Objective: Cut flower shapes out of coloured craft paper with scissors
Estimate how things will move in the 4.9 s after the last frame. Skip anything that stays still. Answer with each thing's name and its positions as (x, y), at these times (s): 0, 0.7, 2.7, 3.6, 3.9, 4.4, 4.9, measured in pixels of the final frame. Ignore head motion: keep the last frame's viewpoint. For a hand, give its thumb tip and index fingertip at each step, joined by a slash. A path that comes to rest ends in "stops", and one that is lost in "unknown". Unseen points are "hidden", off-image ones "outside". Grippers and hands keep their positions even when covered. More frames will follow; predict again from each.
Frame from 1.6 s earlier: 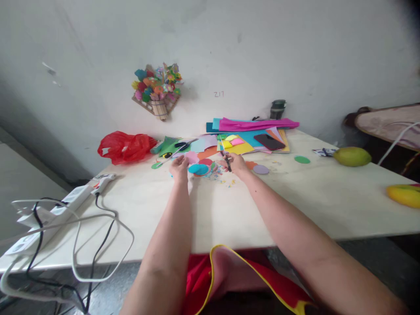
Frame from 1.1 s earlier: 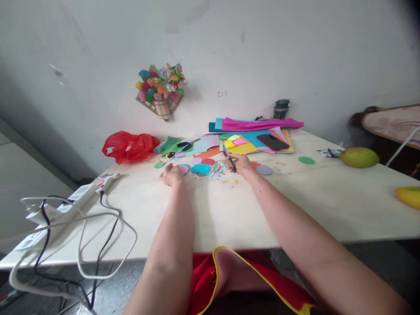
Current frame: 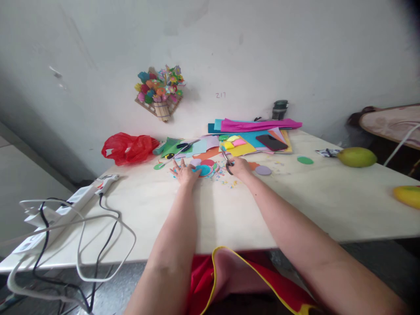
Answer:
black-handled scissors: (227, 161) (226, 166) (225, 170) stops
left hand: (200, 170)/(196, 170) (207, 167)/(203, 163) (216, 171)/(203, 165) (201, 164)/(197, 161) (203, 167)/(201, 164) (198, 162)/(199, 157) (205, 156)/(208, 165)

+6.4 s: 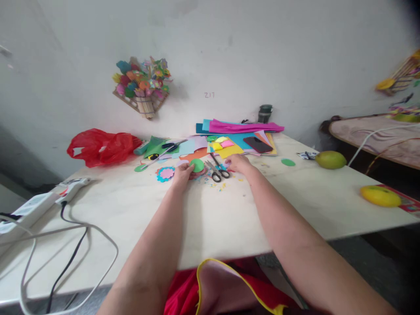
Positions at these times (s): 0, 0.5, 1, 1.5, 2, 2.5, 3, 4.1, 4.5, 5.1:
lavender paper flower: hidden (231, 154) (205, 158) (201, 163) stops
left hand: (198, 163)/(194, 167) (197, 162)/(194, 166) (199, 164)/(197, 166) (198, 167)/(199, 166) (195, 159)/(198, 167) (202, 167)/(198, 169) (203, 168)/(199, 170) (189, 158)/(194, 166) (189, 158)/(195, 166) (201, 169)/(197, 170)
right hand: (229, 168)/(224, 164) (227, 156)/(226, 157) (207, 155)/(208, 158) (203, 163)/(204, 162) (203, 164)/(205, 164) (205, 158)/(205, 158) (202, 162)/(204, 165) stops

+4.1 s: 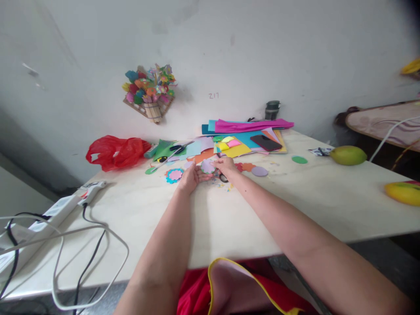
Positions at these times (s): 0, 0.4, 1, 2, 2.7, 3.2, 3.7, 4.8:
left hand: (196, 159)/(201, 167) (196, 159)/(202, 166) (209, 169)/(205, 170) (211, 170)/(203, 171) (203, 162)/(203, 168) (204, 162)/(208, 168) (209, 171)/(207, 172) (207, 173)/(208, 171)

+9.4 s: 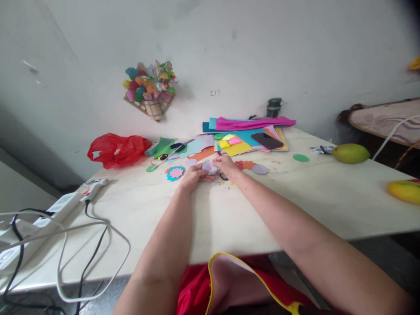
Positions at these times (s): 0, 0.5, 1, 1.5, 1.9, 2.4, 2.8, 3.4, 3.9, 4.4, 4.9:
left hand: (211, 173)/(211, 169) (209, 170)/(209, 168) (212, 169)/(209, 168) (207, 167)/(205, 167) (211, 167)/(208, 168) (210, 165)/(208, 167) (202, 161)/(203, 165) (209, 168)/(205, 167) (212, 167)/(208, 167) stops

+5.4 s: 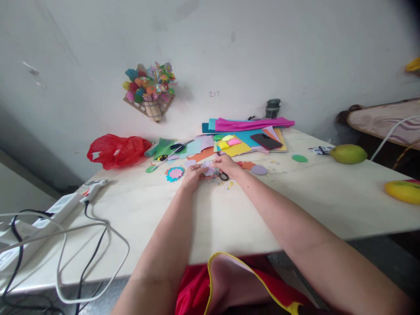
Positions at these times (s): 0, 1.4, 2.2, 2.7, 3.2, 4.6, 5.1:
black-handled scissors: (221, 173) (221, 173) (221, 170) (223, 162) (221, 163) (219, 168) (218, 169)
lavender paper flower: (209, 167) (206, 164) (198, 162) (198, 162) (200, 164) stops
left hand: (210, 168)/(208, 168) (211, 166)/(210, 164) (203, 161)/(200, 162) (201, 162)/(199, 162) (201, 163)/(199, 163) stops
right hand: (209, 165)/(213, 168) (208, 162)/(211, 163) (225, 175)/(224, 168) (226, 168)/(225, 165) (214, 168)/(220, 169) (214, 171)/(219, 175) (213, 171)/(218, 175)

